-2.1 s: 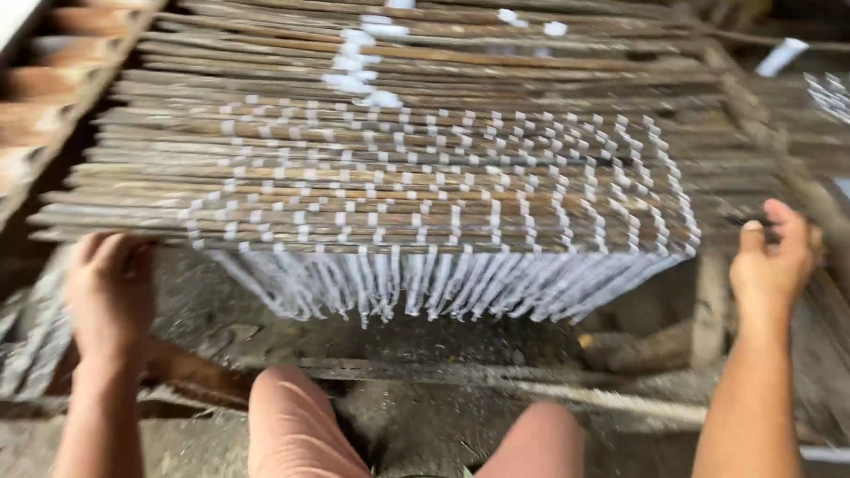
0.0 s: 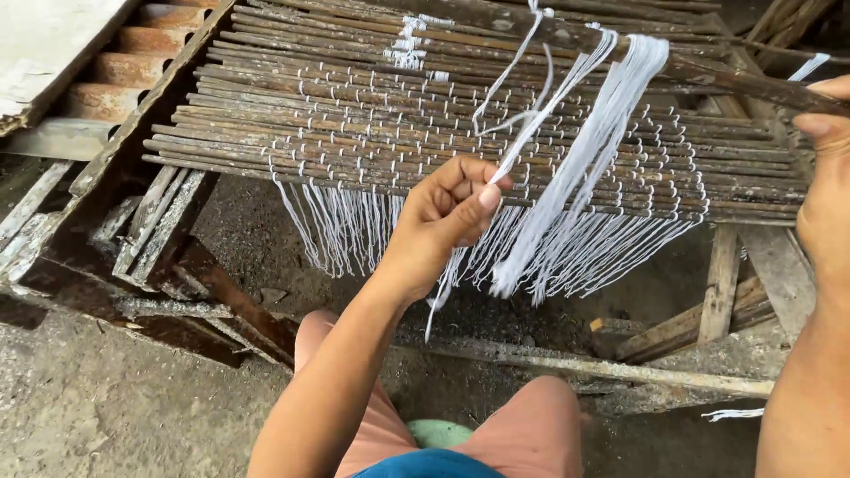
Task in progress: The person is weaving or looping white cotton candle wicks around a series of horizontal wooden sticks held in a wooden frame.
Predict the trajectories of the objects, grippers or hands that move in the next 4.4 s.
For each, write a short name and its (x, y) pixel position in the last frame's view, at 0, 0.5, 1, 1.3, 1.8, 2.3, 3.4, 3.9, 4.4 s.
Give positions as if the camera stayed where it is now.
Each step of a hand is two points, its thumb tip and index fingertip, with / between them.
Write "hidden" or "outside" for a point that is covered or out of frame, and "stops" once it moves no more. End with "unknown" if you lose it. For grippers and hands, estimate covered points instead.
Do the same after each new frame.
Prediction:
long wooden stick with pale knots: hidden hidden hidden (491, 222) (469, 227) (508, 221) (460, 225) stops
bundle of white cotton wicks: hidden hidden hidden (456, 267) (420, 275) (438, 257) (426, 257) (428, 254) (418, 252)
left hand: (500, 192)/(502, 181) (475, 193)/(437, 170) (476, 310)/(465, 221) (477, 222)/(487, 234) (443, 237)/(437, 249) (445, 221)/(453, 254) (432, 254)/(434, 263) (430, 251)/(432, 263) (419, 252)/(422, 259)

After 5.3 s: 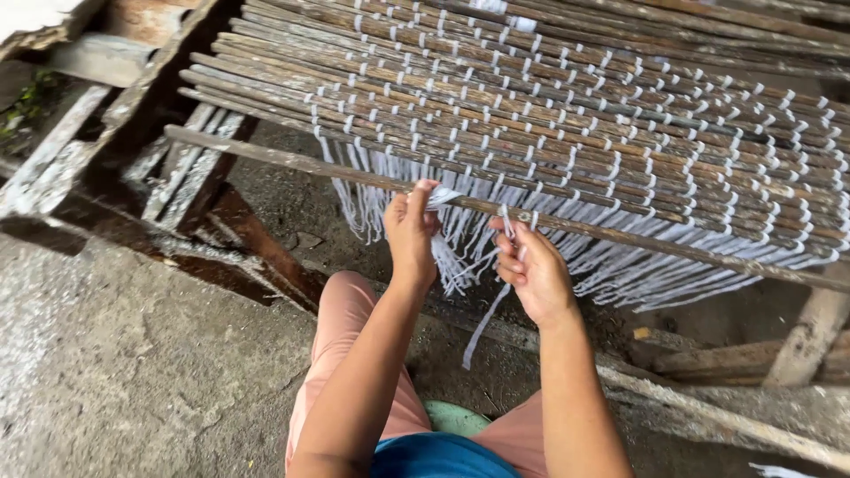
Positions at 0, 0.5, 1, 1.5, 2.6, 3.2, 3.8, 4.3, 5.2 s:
bundle of white cotton wicks: (436, 226) (415, 229) (406, 212) (402, 209) (432, 212) (434, 214) (423, 217) (412, 212) (406, 207)
left hand: (420, 179)/(434, 189) (412, 168)/(413, 191) (398, 168)/(387, 196) (390, 169)/(386, 192) (435, 214)/(438, 215) (435, 205)/(441, 211) (418, 194)/(425, 199) (420, 209)/(419, 209) (415, 204)/(409, 208)
right hand: (517, 224)/(497, 224) (506, 216)/(488, 227) (676, 261)/(661, 263) (785, 290)/(778, 297) (459, 262)/(456, 257) (463, 213)/(461, 204) (488, 209)/(486, 203) (610, 243)/(584, 244) (689, 283)/(647, 283)

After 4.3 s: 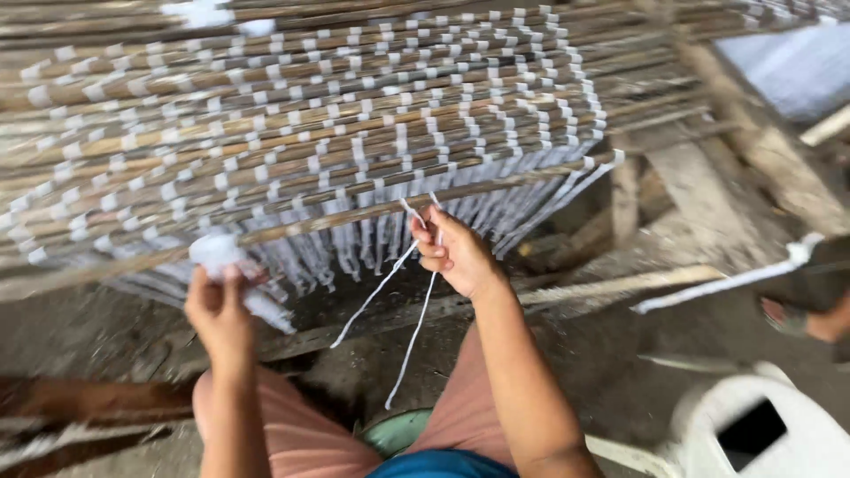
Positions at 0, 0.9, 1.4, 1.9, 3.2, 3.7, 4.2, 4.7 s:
left hand: (244, 265)/(243, 265) (227, 267)/(226, 273) (236, 263)/(247, 265) (235, 264)/(250, 270) (237, 260)/(252, 263) (228, 261)/(244, 265) (233, 265)/(248, 269) (230, 269)/(245, 266)
right hand: (435, 206)/(415, 218) (516, 203)/(488, 219) (363, 311)/(364, 319) (302, 242)/(300, 239) (373, 216)/(361, 236) (482, 189)/(459, 206) (449, 245)/(429, 259) (318, 317)/(321, 316)

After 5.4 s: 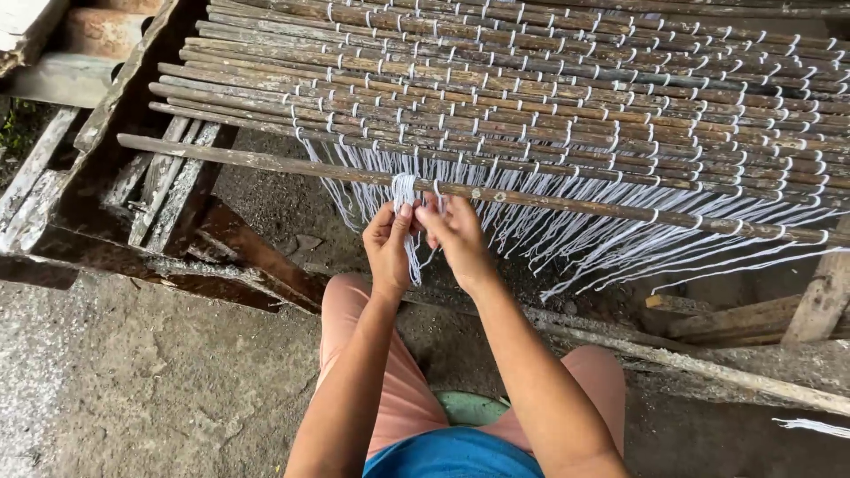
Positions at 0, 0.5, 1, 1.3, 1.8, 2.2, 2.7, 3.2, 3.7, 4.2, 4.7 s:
right hand: (428, 209)/(429, 198) (436, 202)/(437, 199) (448, 204)/(448, 199) (475, 209)/(472, 198) (514, 210)/(495, 213) (587, 216)/(556, 225) (488, 300)/(492, 306) (430, 219)/(434, 211) (438, 208)/(437, 203) (424, 203)/(427, 197) (466, 206)/(442, 207)

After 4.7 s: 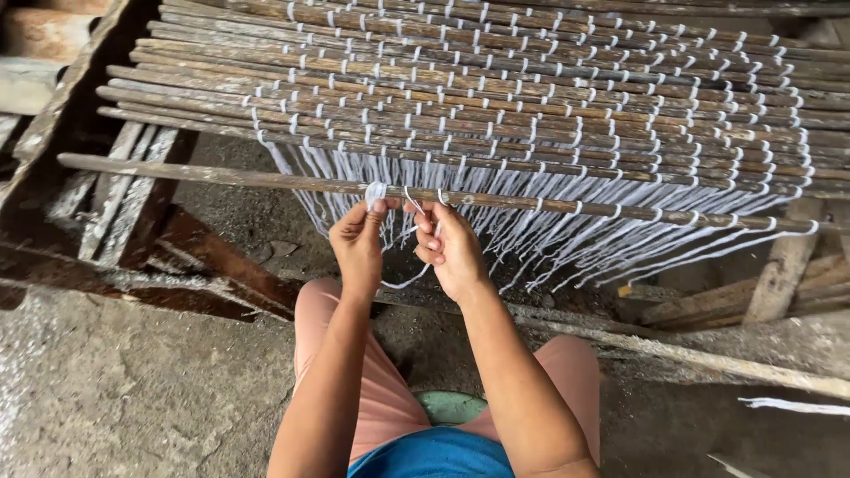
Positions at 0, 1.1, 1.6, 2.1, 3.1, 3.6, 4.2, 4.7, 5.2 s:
bundle of white cotton wicks: (376, 199) (375, 203) (363, 202) (368, 199) (357, 191) (323, 188) (324, 193) (324, 192) (332, 197)
left hand: (383, 198)/(394, 197) (369, 204)/(372, 204) (360, 206)/(365, 205) (366, 205)/(372, 207) (347, 193)/(359, 196) (303, 185)/(318, 184) (325, 194)/(339, 193) (330, 196)/(343, 196) (344, 202)/(356, 207)
right hand: (437, 201)/(414, 204) (423, 319)/(429, 330) (404, 207)/(402, 204) (401, 197)/(397, 196) (412, 197)/(408, 194) (403, 209)/(392, 207) (419, 194)/(387, 206) (396, 261)/(388, 272) (365, 279)/(372, 256)

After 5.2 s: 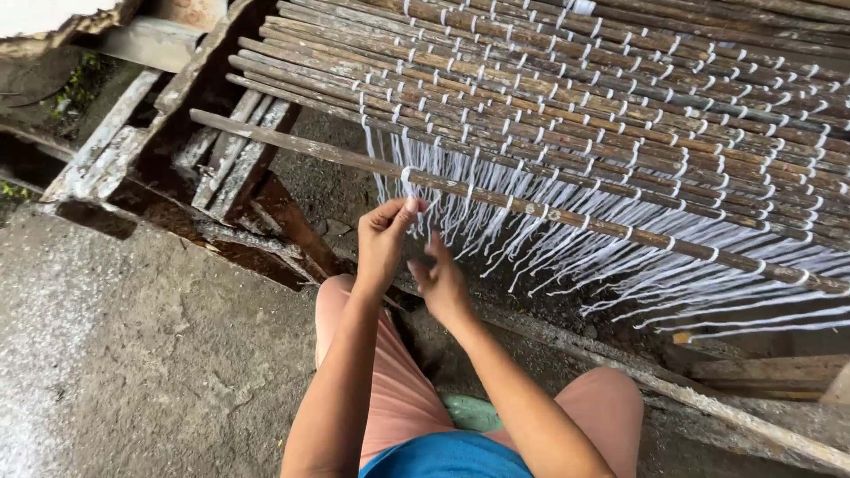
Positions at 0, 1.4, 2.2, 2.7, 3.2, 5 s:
long wooden stick with pale knots: (552, 215) (552, 215) (552, 215) (552, 215) (552, 215) (525, 219)
bundle of white cotton wicks: (408, 193) (391, 206) (359, 190) (383, 204) (382, 188) hidden
left hand: (418, 199)/(428, 206) (381, 225)/(391, 228) (339, 195)/(350, 199) (378, 214)/(384, 223) (352, 176)/(355, 181) unknown
right hand: (416, 276)/(426, 254) (392, 221)/(393, 214) (428, 253)/(418, 256) (404, 265)/(402, 261) (395, 205)/(385, 207) outside

